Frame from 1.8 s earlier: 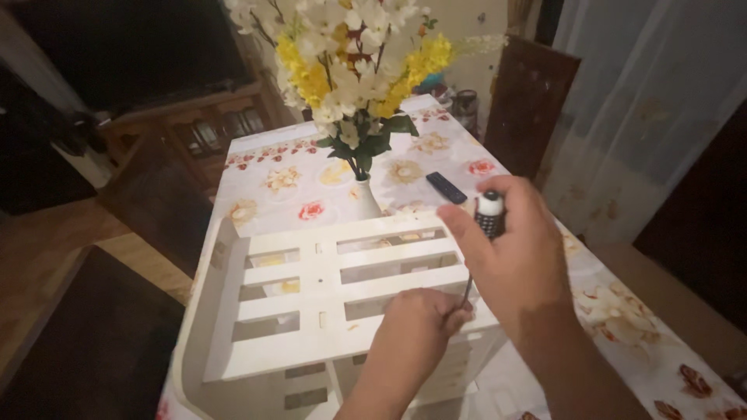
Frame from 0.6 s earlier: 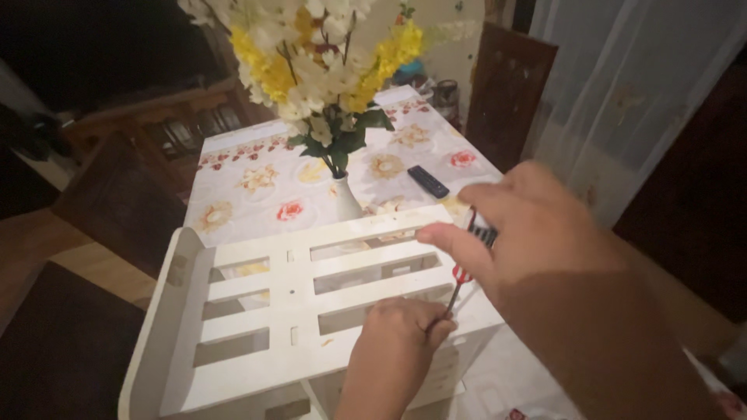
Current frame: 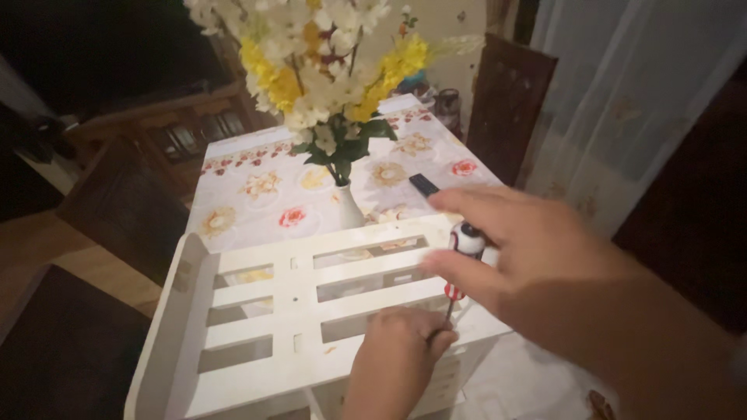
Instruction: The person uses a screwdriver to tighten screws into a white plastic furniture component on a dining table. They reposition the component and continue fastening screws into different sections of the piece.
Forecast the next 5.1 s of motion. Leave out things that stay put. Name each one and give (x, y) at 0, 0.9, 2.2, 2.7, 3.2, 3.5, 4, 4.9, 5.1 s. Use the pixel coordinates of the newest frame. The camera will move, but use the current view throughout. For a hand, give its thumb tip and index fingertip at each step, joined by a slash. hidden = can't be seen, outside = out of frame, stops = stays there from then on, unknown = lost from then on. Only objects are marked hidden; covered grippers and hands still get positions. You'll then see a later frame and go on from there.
screwdriver with red, white and black handle: (459, 275) (469, 269) (443, 285) (440, 274) (452, 279) (452, 278) (439, 271) (439, 262) (443, 281)
left hand: (454, 337)/(446, 333) (452, 333)/(444, 330) (455, 334)/(445, 331) (455, 329)/(445, 326) (456, 331)/(443, 327) (454, 329)/(444, 324) (454, 327)/(441, 321) (451, 320)/(440, 315) (452, 320)/(441, 314)
right hand: (441, 246)/(446, 216) (447, 243)/(487, 218) (462, 276)/(419, 254) (451, 242)/(424, 229) (432, 249)/(445, 236) (450, 269)/(417, 229) (445, 259)/(428, 222) (419, 229)/(415, 207) (411, 223)/(436, 193)

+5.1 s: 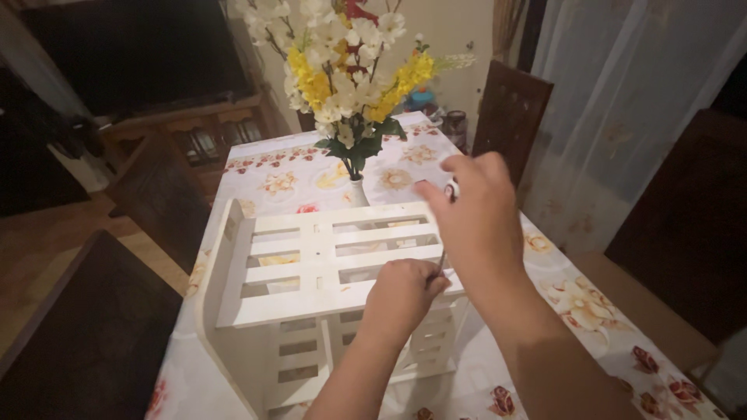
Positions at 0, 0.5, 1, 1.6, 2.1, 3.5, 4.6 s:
screwdriver with red, white and black handle: (445, 245) (446, 232) (450, 225) (449, 234) (451, 236) (444, 235) (440, 227)
right hand: (422, 190)/(443, 168) (435, 192)/(454, 158) (434, 193)/(460, 178) (436, 196)/(447, 182) (429, 192)/(462, 169) (458, 218)/(439, 193) (423, 196)/(461, 197)

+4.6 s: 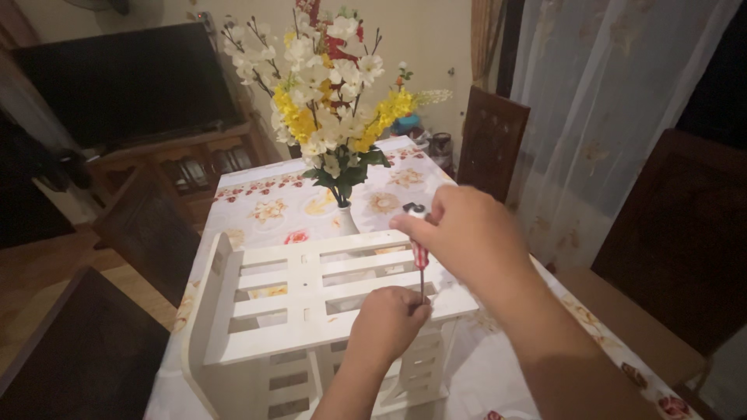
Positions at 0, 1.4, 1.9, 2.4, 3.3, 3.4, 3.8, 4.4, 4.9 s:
screwdriver with red, white and black handle: (420, 253) (426, 256) (429, 258) stops
right hand: (401, 225)/(438, 224) (402, 233)/(438, 214) (410, 237)/(436, 223) (433, 245)/(419, 221) (437, 244)/(433, 224) (424, 242)/(458, 234) (425, 255)/(412, 213) (417, 232)/(449, 224) (420, 216)/(453, 216)

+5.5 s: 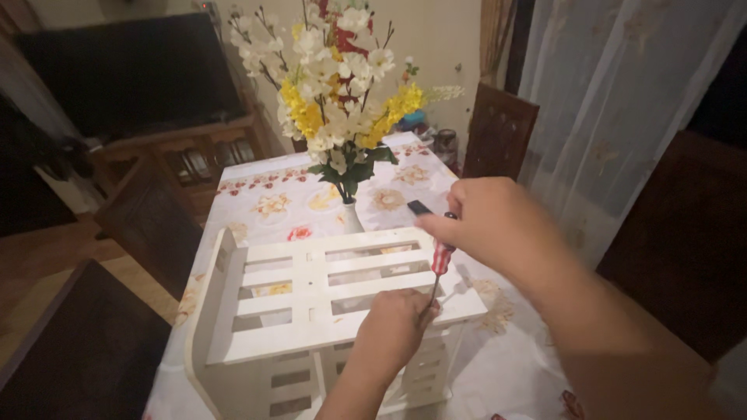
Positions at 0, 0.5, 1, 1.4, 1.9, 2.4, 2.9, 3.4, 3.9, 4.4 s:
right hand: (420, 229)/(454, 220) (436, 256)/(430, 229) (430, 253)/(427, 211) (424, 236)/(461, 233) (443, 254)/(436, 228) (432, 243)/(438, 203) (422, 227)/(457, 218) (438, 247)/(425, 220) (416, 234)/(461, 225) (434, 225)/(471, 230)

